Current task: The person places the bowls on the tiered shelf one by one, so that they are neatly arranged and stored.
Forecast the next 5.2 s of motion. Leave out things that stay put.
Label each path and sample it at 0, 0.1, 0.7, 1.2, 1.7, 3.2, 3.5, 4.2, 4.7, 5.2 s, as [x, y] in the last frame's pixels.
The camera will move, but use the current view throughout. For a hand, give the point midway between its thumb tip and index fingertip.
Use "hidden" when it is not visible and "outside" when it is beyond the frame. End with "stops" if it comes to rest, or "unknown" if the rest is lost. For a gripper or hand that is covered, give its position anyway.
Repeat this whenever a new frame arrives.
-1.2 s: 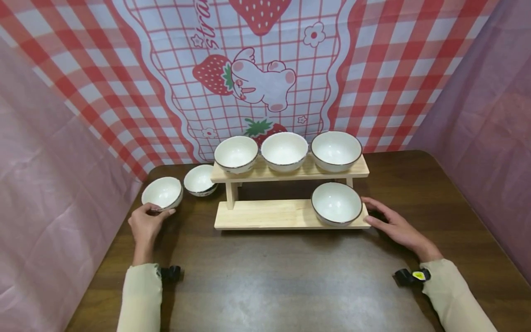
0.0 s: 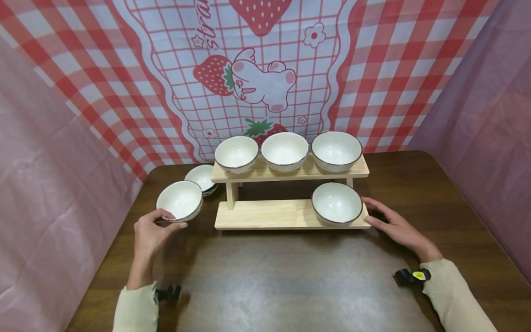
white ceramic bowl with dark rim: [179, 201] [182, 202] [194, 205] [209, 205] [223, 207] [266, 206] [272, 207] [282, 206] [286, 205] [288, 205]
left hand: [185, 221] [187, 222] [197, 225] [211, 227] [222, 228] [262, 226] [268, 227] [279, 225] [282, 224] [284, 224]

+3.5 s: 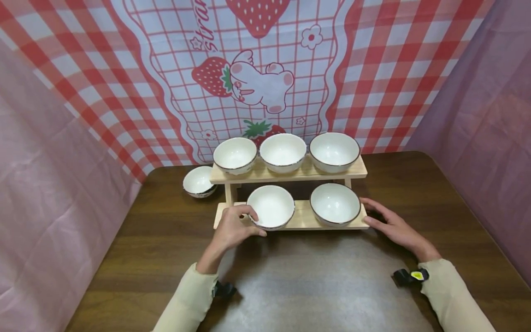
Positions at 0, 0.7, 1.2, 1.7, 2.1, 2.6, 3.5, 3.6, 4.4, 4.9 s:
white ceramic bowl with dark rim: [270, 207] [281, 206] [284, 206] stops
left hand: [266, 227] [277, 226] [281, 225] [283, 224] [284, 219] [284, 214] [267, 210] [265, 210] [233, 208] [213, 202]

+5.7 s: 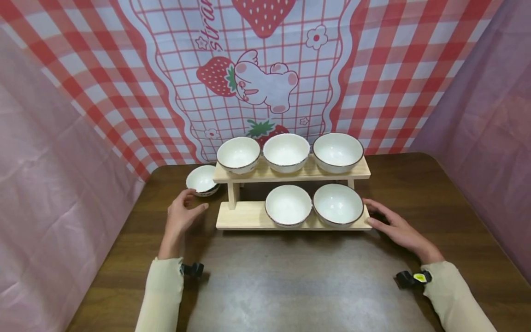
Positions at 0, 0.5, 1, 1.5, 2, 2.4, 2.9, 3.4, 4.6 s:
white ceramic bowl with dark pattern: [202, 181] [202, 181] [202, 181] [203, 181] [204, 181] [203, 181] [203, 181] [203, 183] [192, 190]
left hand: [206, 197] [207, 196] [209, 195] [210, 195] [212, 194] [212, 194] [212, 195] [211, 196] [199, 206]

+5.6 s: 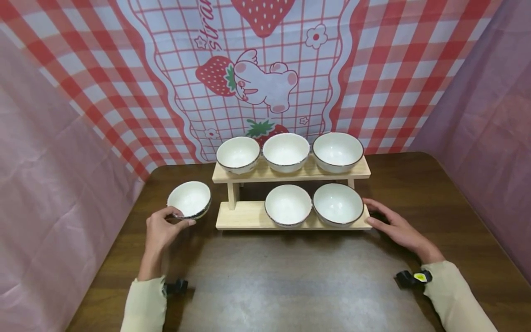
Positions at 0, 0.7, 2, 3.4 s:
white ceramic bowl with dark pattern: [189, 200] [199, 206] [223, 208] [240, 205]
left hand: [194, 218] [202, 226] [224, 229] [242, 224]

